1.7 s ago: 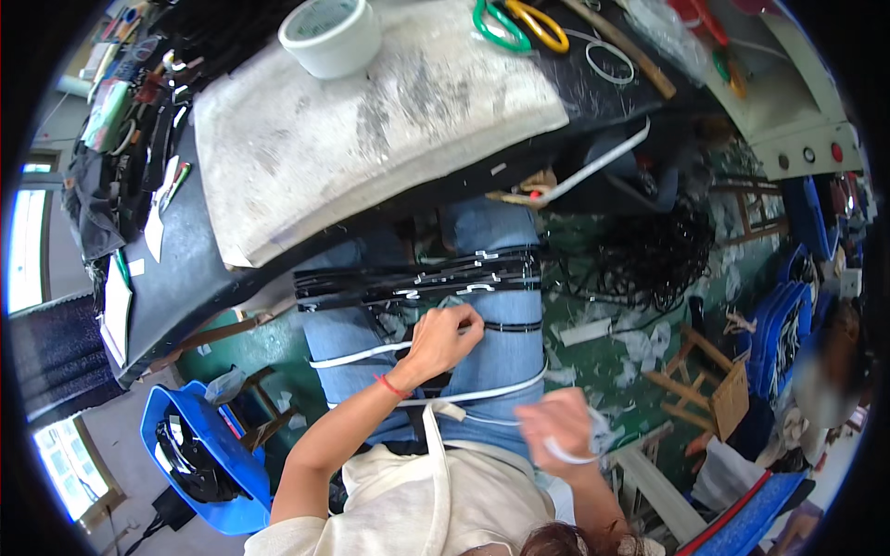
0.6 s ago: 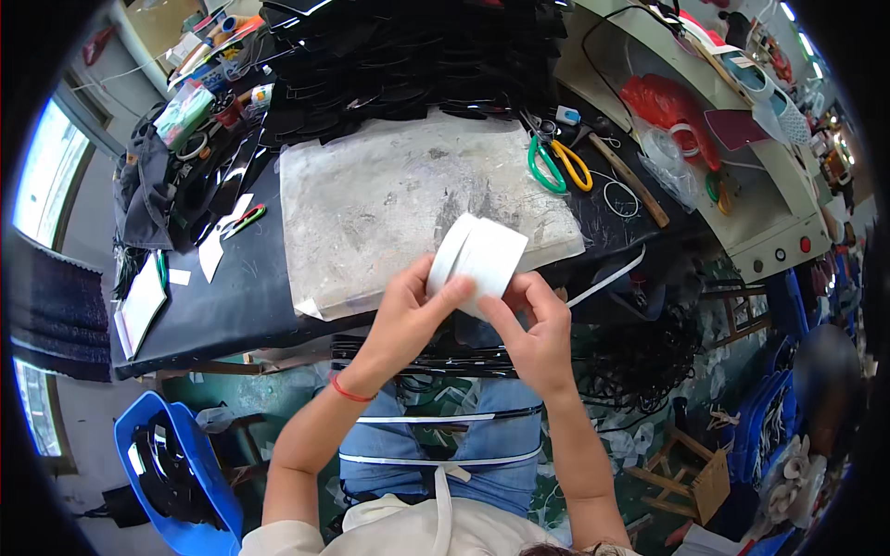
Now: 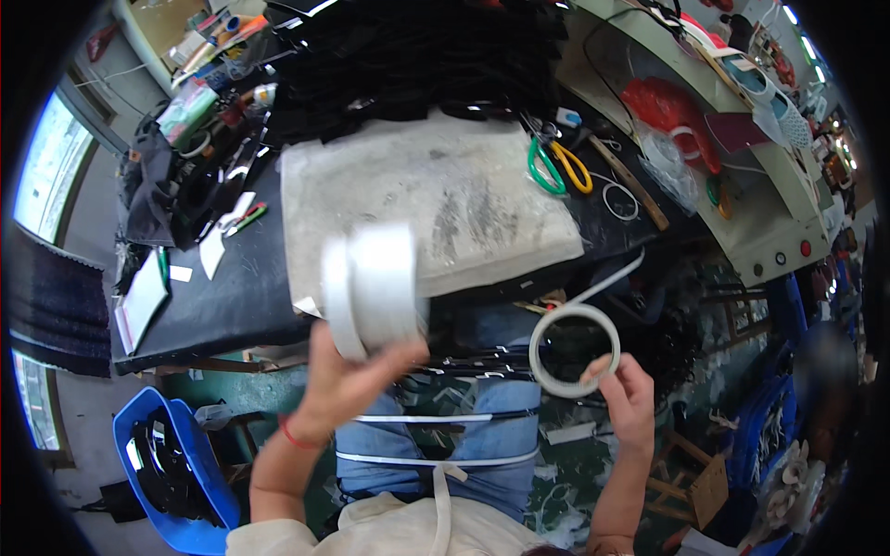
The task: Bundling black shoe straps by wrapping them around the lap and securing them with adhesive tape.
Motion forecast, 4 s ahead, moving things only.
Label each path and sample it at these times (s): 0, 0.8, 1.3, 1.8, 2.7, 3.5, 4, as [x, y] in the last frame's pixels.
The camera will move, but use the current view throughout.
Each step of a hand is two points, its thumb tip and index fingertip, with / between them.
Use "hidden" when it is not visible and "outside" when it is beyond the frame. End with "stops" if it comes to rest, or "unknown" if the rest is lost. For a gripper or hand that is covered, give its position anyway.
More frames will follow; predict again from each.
stack of white tape rolls: [373, 289] [365, 172] stops
narrow white tape roll: [574, 350] [539, 344] [524, 361] [522, 376] [543, 415] [540, 431] [531, 445]
long black strap with white tape backing: [452, 418] [452, 418] [452, 418] [452, 418] [452, 418] [485, 419] [504, 412]
left hand: [422, 342]/[411, 306] [495, 346]/[509, 326] [495, 364]/[501, 344] [479, 382]/[485, 371] [506, 387]/[508, 389] [492, 433]/[490, 419] [490, 421]/[489, 420]
right hand: [596, 372]/[587, 364] [555, 356]/[538, 347] [546, 368]/[533, 357] [550, 376]/[546, 362] [531, 463]/[514, 399] [504, 421]/[507, 413] [507, 423]/[519, 404]

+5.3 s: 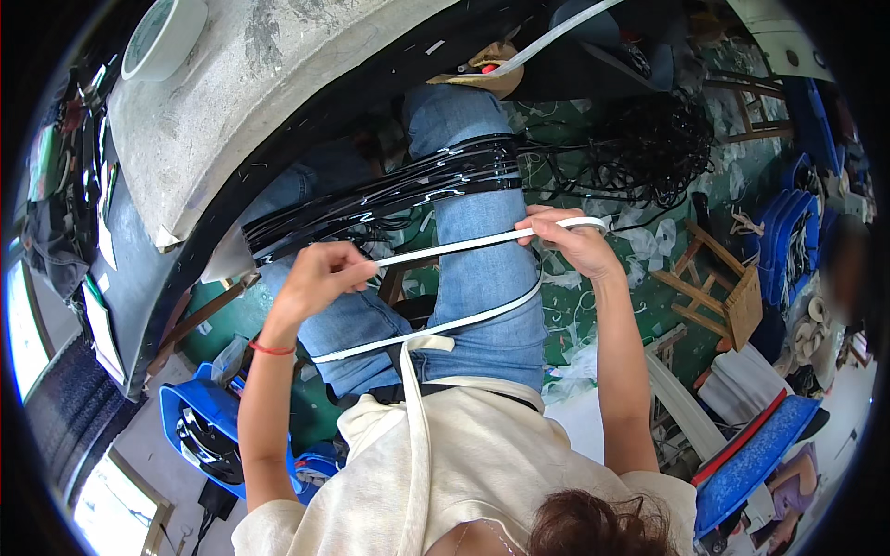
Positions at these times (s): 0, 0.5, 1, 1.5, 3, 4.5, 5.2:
narrow white tape roll: [577, 227] [578, 225] [573, 226] [579, 226] [575, 226] [570, 235] [667, 244]
long black strap with white tape backing: [452, 247] [386, 262] [490, 241] [408, 254] [371, 264] [483, 244] [561, 232]
left hand: [373, 270]/[365, 278] [230, 311]/[231, 317] [481, 252]/[460, 255] [305, 278]/[296, 289] [218, 307]/[217, 315] [453, 257]/[439, 268] [515, 237]/[503, 250]
right hand: [531, 225]/[516, 230] [534, 225]/[517, 229] [532, 225]/[514, 230] [534, 225]/[515, 231] [529, 225]/[513, 231] [520, 230]/[524, 222] [625, 223]/[632, 225]

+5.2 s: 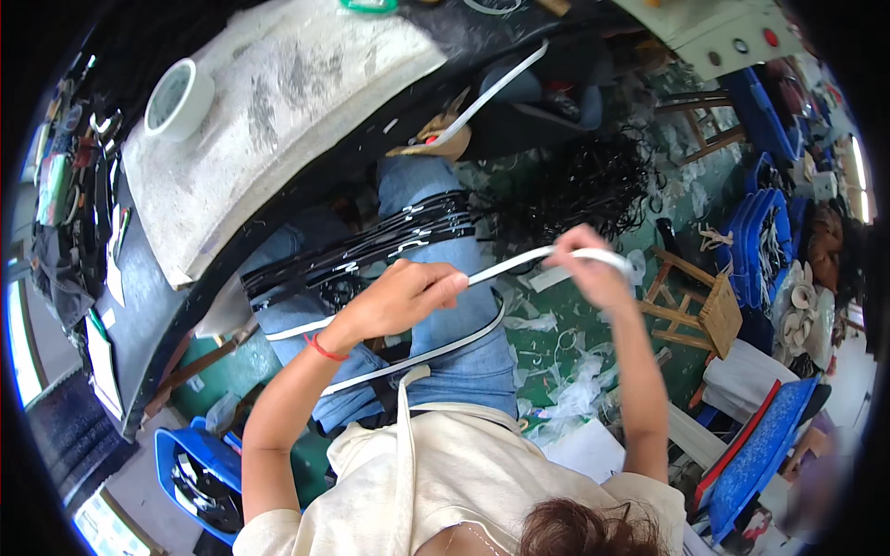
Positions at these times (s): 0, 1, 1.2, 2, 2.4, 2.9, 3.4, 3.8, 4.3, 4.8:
narrow white tape roll: [602, 261] hidden [738, 223] [653, 222] [506, 282] [544, 288] [517, 287] [523, 265] stops
long black strap with white tape backing: [501, 268] [604, 92] [437, 303] [377, 310] [387, 310] [468, 291] [444, 291] [447, 287] [376, 308] [388, 308]
left hand: [459, 276]/[454, 291] [300, 281]/[363, 261] [258, 360]/[316, 381] [238, 381]/[244, 381] [341, 338]/[333, 305] [448, 295]/[445, 298] [427, 297]/[424, 301] [417, 297]/[411, 304] [273, 340]/[271, 347] [310, 332]/[304, 322]
right hand: [560, 252]/[568, 252] [836, 147]/[826, 140] [652, 209]/[663, 203] [597, 219]/[605, 222] [461, 284]/[468, 273] [493, 291]/[498, 275] [466, 282]/[468, 276] [479, 271]/[469, 277] stops

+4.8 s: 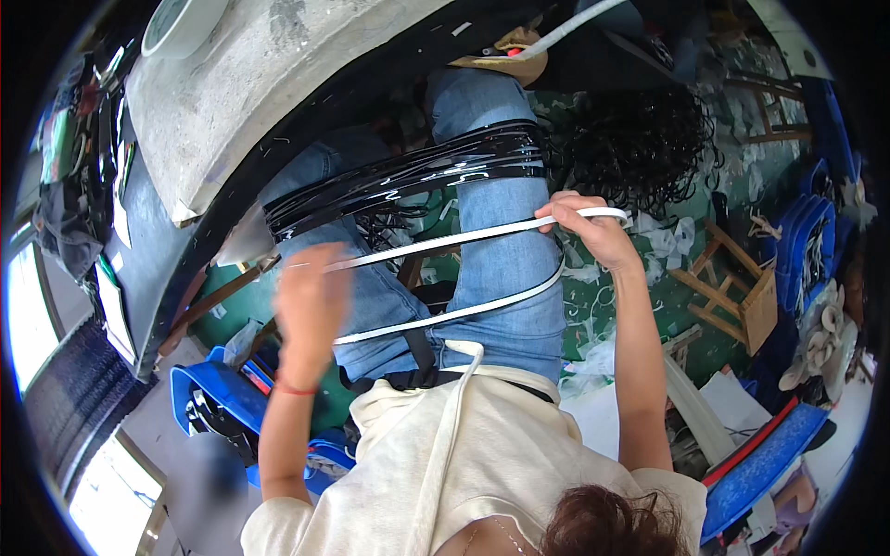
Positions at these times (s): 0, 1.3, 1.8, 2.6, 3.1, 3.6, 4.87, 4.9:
long black strap with white tape backing: [438, 242] [438, 248] [494, 234] [408, 253] [506, 234] [457, 244] [438, 246] [440, 245]
left hand: [343, 262]/[336, 251] [330, 269]/[328, 244] [443, 251]/[431, 259] [248, 296]/[248, 292] [470, 242]/[457, 241] [362, 277]/[354, 281] [347, 273]/[336, 238] [386, 266]/[376, 226]

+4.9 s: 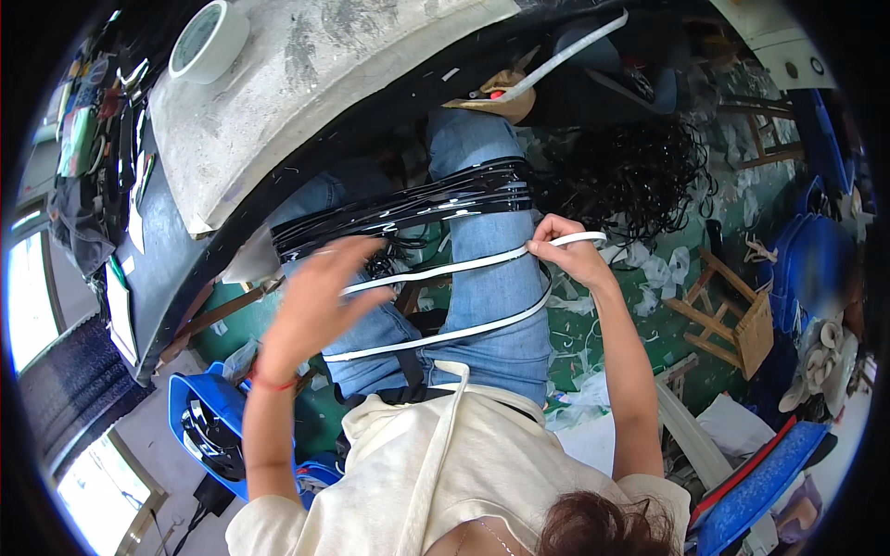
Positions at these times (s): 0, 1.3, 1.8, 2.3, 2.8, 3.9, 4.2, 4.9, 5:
narrow white tape roll: [577, 239] hidden hidden hidden hidden [650, 253] [584, 274] [582, 257] [577, 261]
long black strap with white tape backing: [434, 272] [649, 274] [687, 415] hidden outside [416, 297] [436, 288] [497, 257] [492, 258]
left hand: [382, 289]/[374, 252] [340, 323]/[340, 321] [290, 321]/[288, 318] [209, 308]/[219, 309] [225, 312]/[232, 313] [271, 338]/[275, 336] [358, 305]/[356, 278] [467, 272]/[459, 277] [466, 270]/[458, 277]

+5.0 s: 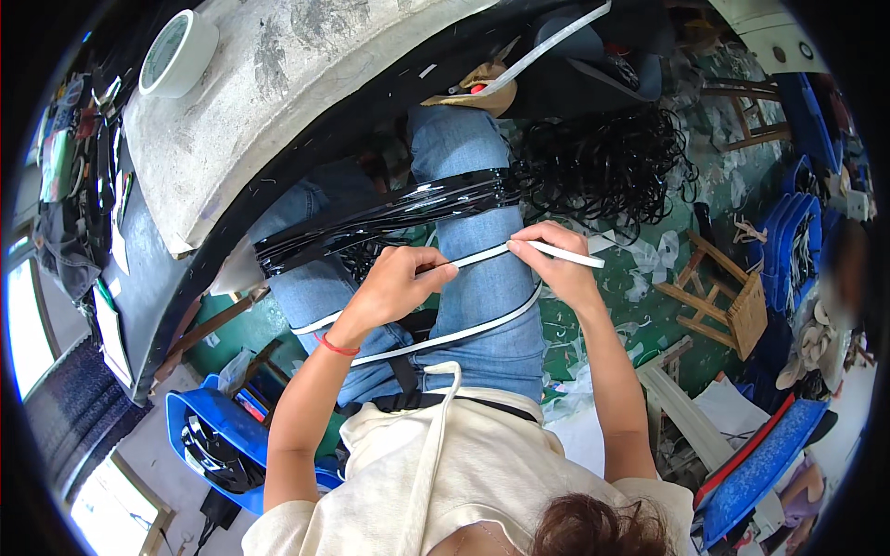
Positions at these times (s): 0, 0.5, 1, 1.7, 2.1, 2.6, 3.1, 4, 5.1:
narrow white tape roll: [566, 254] [571, 236] [572, 234] [567, 228] [566, 228] [563, 231] [565, 233] [839, 259] hidden
long black strap with white tape backing: [480, 256] [485, 255] [389, 273] [490, 255] [424, 272] [403, 279] [406, 276] [592, 232] hidden
left hand: [454, 271]/[446, 277] [446, 267]/[436, 273] [236, 314]/[236, 320] [461, 268]/[441, 275] [328, 308]/[316, 317] [281, 319]/[276, 328] [277, 318]/[274, 327] [358, 326]/[337, 329] [705, 250]/[711, 188]
right hand: [514, 246]/[516, 239] [527, 237]/[511, 242] [529, 235]/[512, 240] [522, 239]/[507, 243] [523, 239]/[509, 244] [517, 242]/[517, 240] [525, 244]/[530, 245] [841, 208]/[841, 220] unknown

